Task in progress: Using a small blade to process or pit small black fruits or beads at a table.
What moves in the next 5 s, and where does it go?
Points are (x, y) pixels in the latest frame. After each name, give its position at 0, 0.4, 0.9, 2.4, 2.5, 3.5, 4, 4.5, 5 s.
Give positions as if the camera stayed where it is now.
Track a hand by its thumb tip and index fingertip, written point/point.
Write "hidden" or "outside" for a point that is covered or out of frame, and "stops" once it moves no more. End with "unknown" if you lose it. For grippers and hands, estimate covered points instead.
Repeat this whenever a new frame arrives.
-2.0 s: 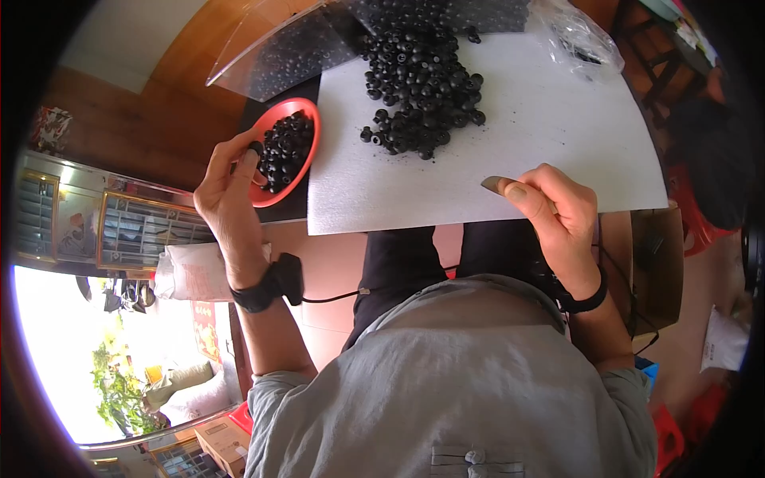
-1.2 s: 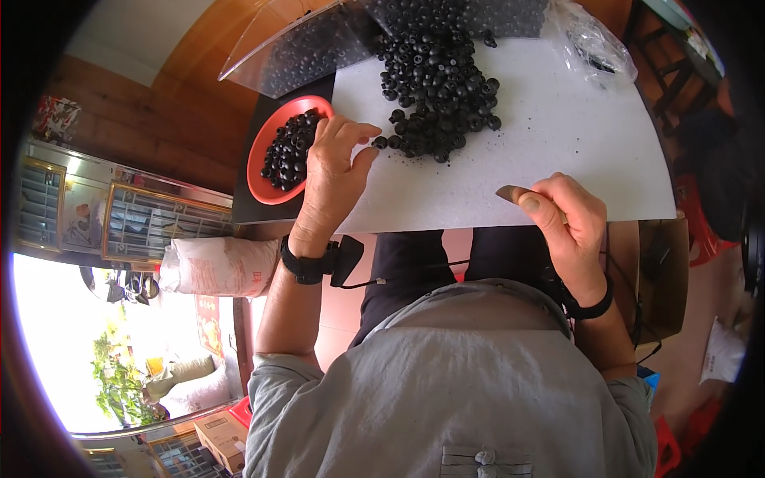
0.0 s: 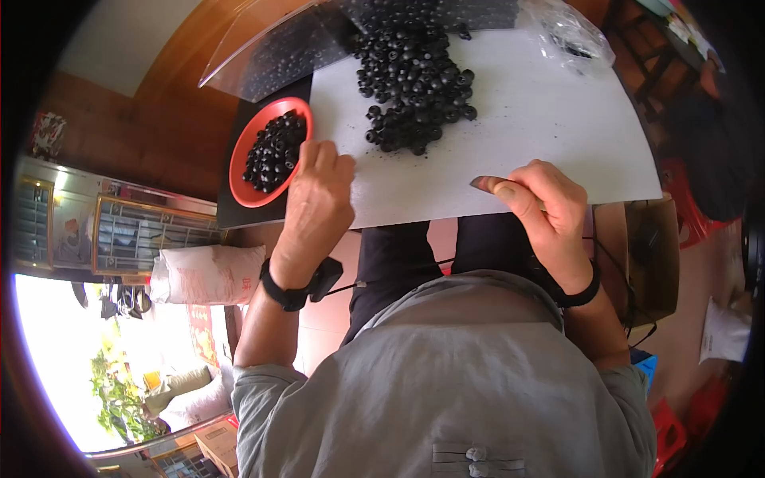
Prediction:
small knife: (484, 184) (479, 176) (464, 170) (460, 173) (459, 174) (458, 179) (452, 189) (478, 173) (477, 177)
black bead: hidden (349, 172) (442, 174) (440, 177) (440, 178) (440, 183) (447, 175) hidden hidden
black bead: (372, 136) (372, 136) (372, 136) (372, 136) (372, 136) (372, 136) (372, 136) (372, 136) (381, 157)
left hand: (339, 175)/(349, 165) (351, 178)/(357, 165) (431, 175)/(450, 156) (431, 180)/(451, 158) (432, 180)/(452, 158) (432, 179)/(454, 161) (438, 176)/(457, 158) (274, 157)/(270, 129) (388, 163)/(387, 148)
right hand: (496, 182)/(505, 188) (493, 175)/(508, 184) (479, 172)/(500, 185) (474, 174)/(504, 189) (473, 174)/(504, 190) (470, 181)/(503, 192) (470, 185)/(499, 195) (493, 174)/(507, 191) (490, 175)/(506, 190)

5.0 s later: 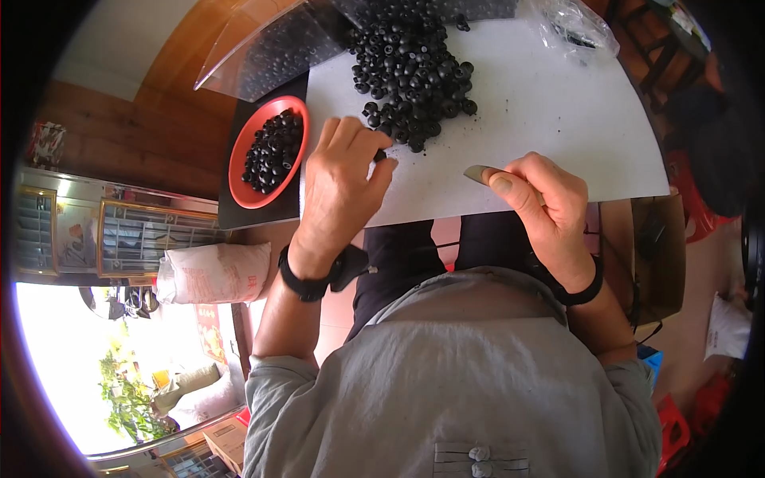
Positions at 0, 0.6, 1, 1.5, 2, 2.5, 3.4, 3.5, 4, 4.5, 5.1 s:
small knife: (478, 174) (478, 171) (469, 173) (466, 169) (463, 172) (465, 172) (456, 171) (455, 174) (460, 172) (458, 176) (457, 180)
black bead: (379, 155) (403, 176) (426, 175) (434, 175) (441, 181) (440, 178) (442, 183) (443, 183) (441, 183) stops
left hand: (387, 161)/(385, 146) (391, 184)/(408, 162) (419, 187)/(434, 163) (436, 187)/(451, 154) (427, 174)/(444, 148) (428, 176)/(444, 151) (430, 185)/(444, 155) (430, 184)/(445, 156) (429, 182)/(448, 155) (429, 184)/(448, 155) (430, 183)/(450, 164)
right hand: (491, 172)/(508, 187) (490, 173)/(505, 185) (484, 175)/(501, 184) (481, 174)/(503, 186) (477, 175)/(500, 184) (481, 174)/(503, 184) (472, 172)/(507, 189) (470, 176)/(508, 191) (478, 172)/(505, 184) (478, 174)/(498, 180) (470, 184)/(505, 189)

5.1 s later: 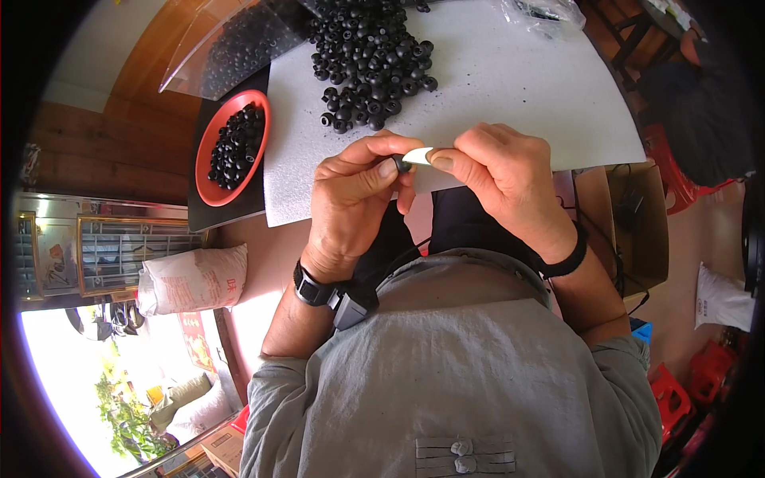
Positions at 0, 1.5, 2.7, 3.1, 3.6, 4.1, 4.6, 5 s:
small knife: (420, 157) (456, 150) (476, 140) (470, 160) (462, 168) (468, 160) (474, 147) (473, 145)
black bead: (327, 119) (327, 119) (327, 119) (327, 119) (327, 119) (327, 119) (318, 133) (323, 136)
left hand: (391, 162)/(411, 141) outside (266, 67)/(272, 60) (291, 66)/(291, 64) (290, 72)/(280, 74) (291, 137)/(286, 121) (322, 138)/(322, 130) (328, 138)/(312, 134)
right hand: (433, 160)/(470, 163) (464, 153)/(474, 158) (483, 140)/(491, 151) (475, 158)/(484, 160) (471, 167)/(479, 163) (473, 159)/(485, 162) (482, 151)/(489, 153) (481, 148)/(488, 150)

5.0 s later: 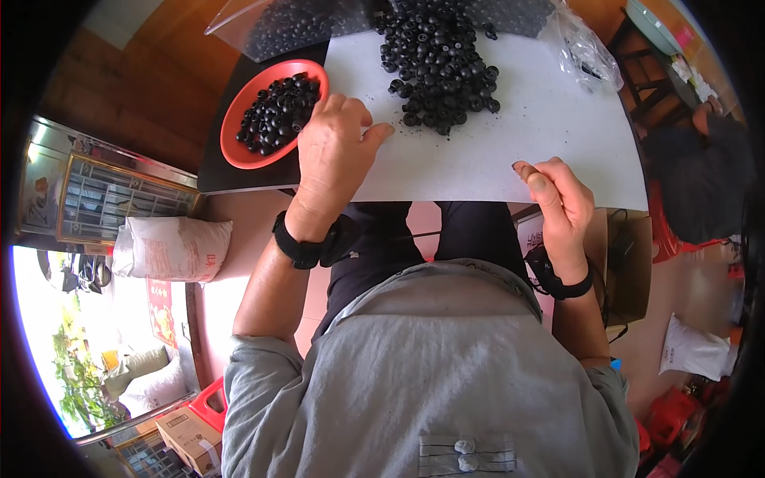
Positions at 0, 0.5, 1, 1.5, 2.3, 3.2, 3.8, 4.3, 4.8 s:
small knife: (520, 168) (512, 174) (437, 176) (445, 173) (469, 142) (473, 147) (482, 156) stops
black bead: (384, 125) (392, 130) (400, 136) (416, 131) (453, 145) (450, 145) hidden hidden hidden
left hand: (381, 129)/(365, 121) (362, 139)/(354, 134) (394, 137)/(400, 129) (402, 126)/(421, 112) (447, 149)/(465, 127) (442, 147)/(459, 127) (298, 111)/(307, 85) (412, 130)/(413, 117) (391, 130)/(393, 119)
right hand: (528, 173)/(530, 176) (521, 176)/(525, 180) (456, 178)/(469, 179) (465, 174)/(477, 171) (481, 148)/(508, 168) (490, 150)/(507, 167) (496, 158)/(507, 170) stops

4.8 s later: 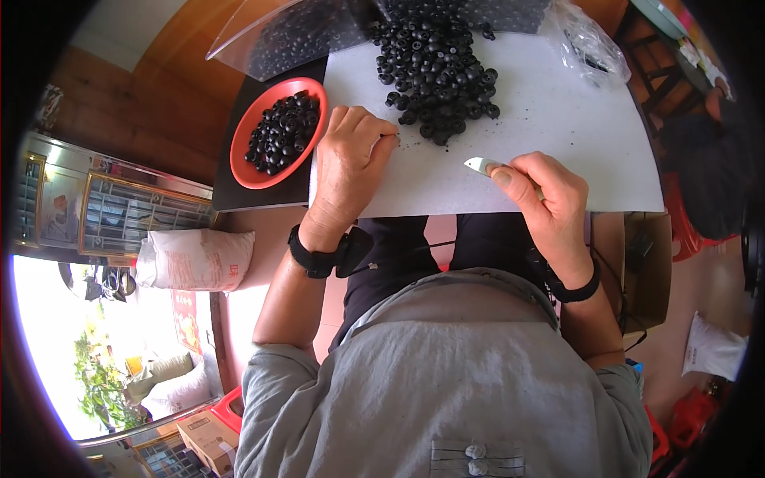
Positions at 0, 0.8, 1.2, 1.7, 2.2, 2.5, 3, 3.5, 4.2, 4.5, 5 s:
small knife: (480, 165) (479, 163) (468, 156) (465, 154) (465, 158) (464, 160) (468, 160) (471, 173) stops
black bead: (411, 139) (405, 153) (446, 157) (446, 158) (447, 160) (446, 162) (450, 165) (458, 169) hidden hidden hidden
black bead: hidden hidden hidden hidden hidden hidden hidden hidden (406, 121) (401, 120) (407, 158)
left hand: (390, 143)/(391, 132) (400, 161)/(411, 143) (439, 158)/(458, 141) (439, 162)/(456, 138) (441, 164)/(460, 141) (440, 163)/(459, 144) (441, 165)/(463, 146) (449, 170)/(469, 156) (401, 132)/(404, 115) (400, 124)/(403, 110) (400, 165)/(402, 152)
right hand: (494, 169)/(507, 175) (495, 167)/(509, 175) (484, 163)/(504, 179) (481, 161)/(508, 179) (480, 164)/(506, 179) (477, 166)/(506, 181) (485, 164)/(506, 180) (489, 174)/(508, 185) stops

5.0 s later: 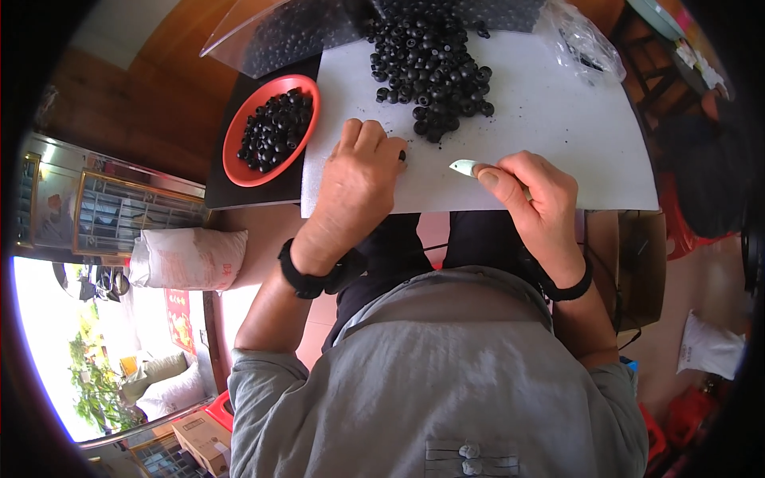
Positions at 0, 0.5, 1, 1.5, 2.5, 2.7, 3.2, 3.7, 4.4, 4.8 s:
small knife: (466, 167) (483, 173) (462, 153) (455, 156) (457, 158) (457, 160) (461, 163) (467, 159) (481, 149) (500, 160)
black bead: (402, 155) (424, 162) (435, 156) (438, 161) (439, 162) (437, 163) (440, 161) (452, 164) hidden hidden
left hand: (394, 163)/(397, 150) (420, 168)/(433, 149) (429, 157)/(448, 138) (432, 161)/(452, 140) (433, 161)/(452, 142) (433, 162)/(451, 144) (435, 161)/(454, 146) (448, 168)/(467, 148) (355, 137)/(354, 117) (431, 143)/(427, 129)
right hand: (481, 170)/(498, 179) (515, 180)/(498, 166) (476, 157)/(487, 162) (471, 158)/(485, 167) (471, 161)/(486, 169) (470, 163)/(485, 169) (474, 167)/(488, 170) (482, 161)/(493, 164) (505, 157)/(504, 153) (532, 182)/(511, 158)

